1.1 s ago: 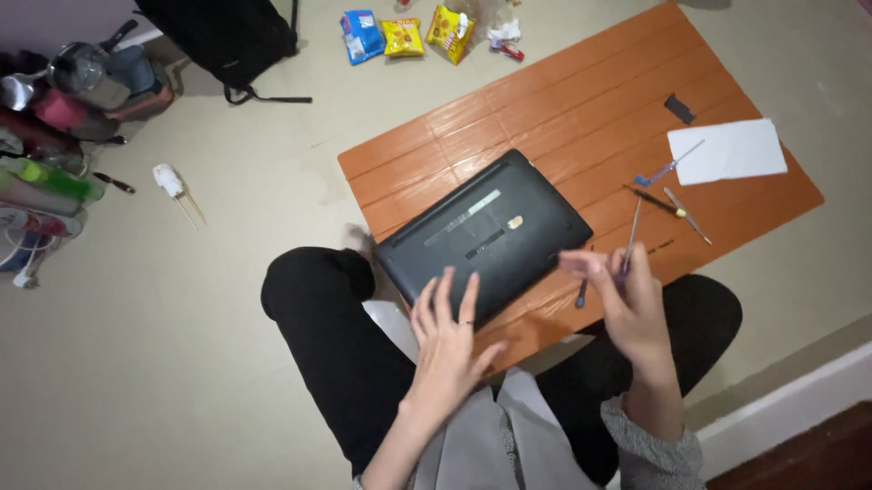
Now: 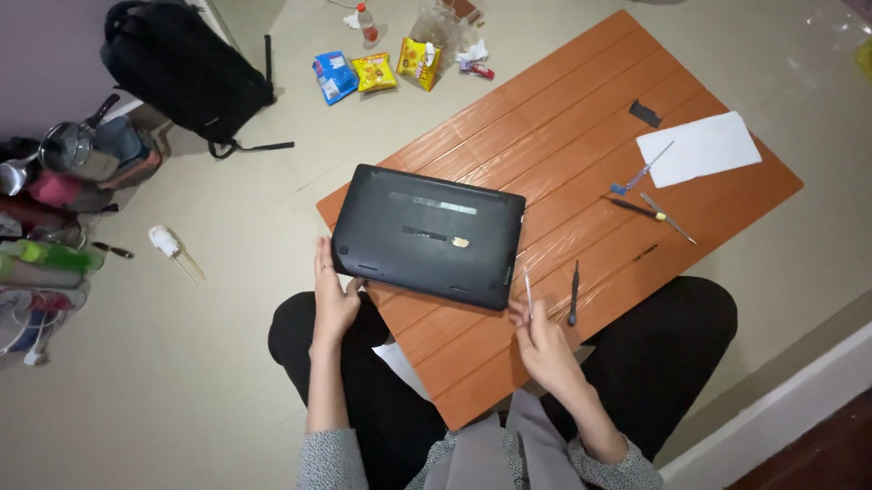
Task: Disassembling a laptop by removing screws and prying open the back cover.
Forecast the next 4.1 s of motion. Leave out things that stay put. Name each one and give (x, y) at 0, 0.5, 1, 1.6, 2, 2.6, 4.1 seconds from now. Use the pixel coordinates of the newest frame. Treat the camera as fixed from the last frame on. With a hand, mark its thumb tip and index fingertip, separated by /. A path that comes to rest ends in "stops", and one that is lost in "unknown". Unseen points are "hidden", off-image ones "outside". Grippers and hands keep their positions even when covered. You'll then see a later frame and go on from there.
black laptop: (428, 235) (429, 224) (428, 230) (425, 250) stops
purple-handled screwdriver: (529, 298) (536, 312) (540, 288) (527, 291) (532, 278) (529, 276) (530, 283)
left hand: (360, 283)/(325, 236) (485, 298)/(522, 264) (469, 310)/(507, 259) (463, 322)/(504, 285) (462, 328)/(503, 288) (465, 344)/(505, 300) (479, 336)/(439, 284)
right hand: (521, 325)/(524, 322) (539, 317)/(539, 336) (548, 293)/(538, 298) (523, 285)/(515, 292) (529, 276)/(522, 284) (524, 276)/(517, 296) (531, 279)/(534, 298)

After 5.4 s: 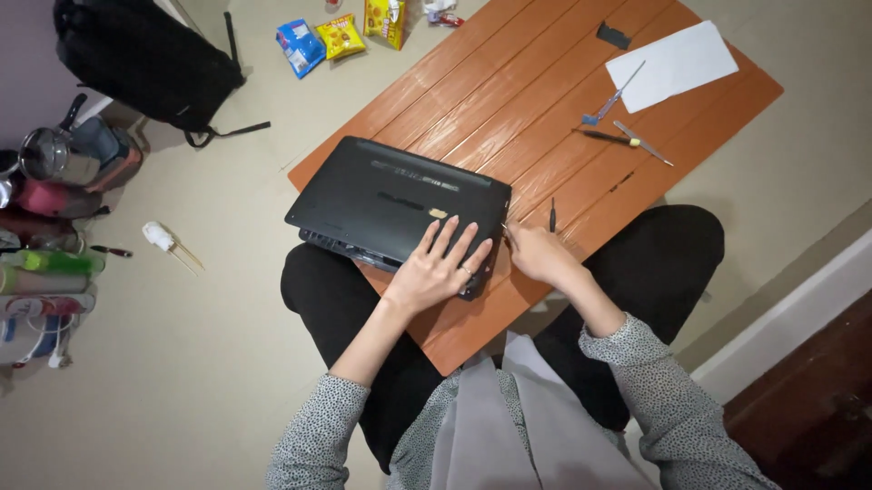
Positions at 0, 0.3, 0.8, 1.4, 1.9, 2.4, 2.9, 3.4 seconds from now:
purple-handled screwdriver: (511, 233) (511, 234) (529, 216) (522, 216) (525, 219) (528, 221) (533, 210) (536, 214)
left hand: (468, 257)/(491, 239) (472, 245)/(493, 229) (465, 223)/(486, 200) (453, 218)/(473, 189) (448, 226)/(476, 185) (461, 211)/(483, 174) (471, 171)/(465, 166) (483, 174)/(476, 166)
right hand: (514, 243)/(512, 247) (513, 237)/(511, 251) (488, 232)/(512, 229) (485, 242)/(509, 228) (487, 246)/(511, 235) (490, 242)/(513, 229) (500, 231)/(522, 220) (505, 239)/(524, 227)

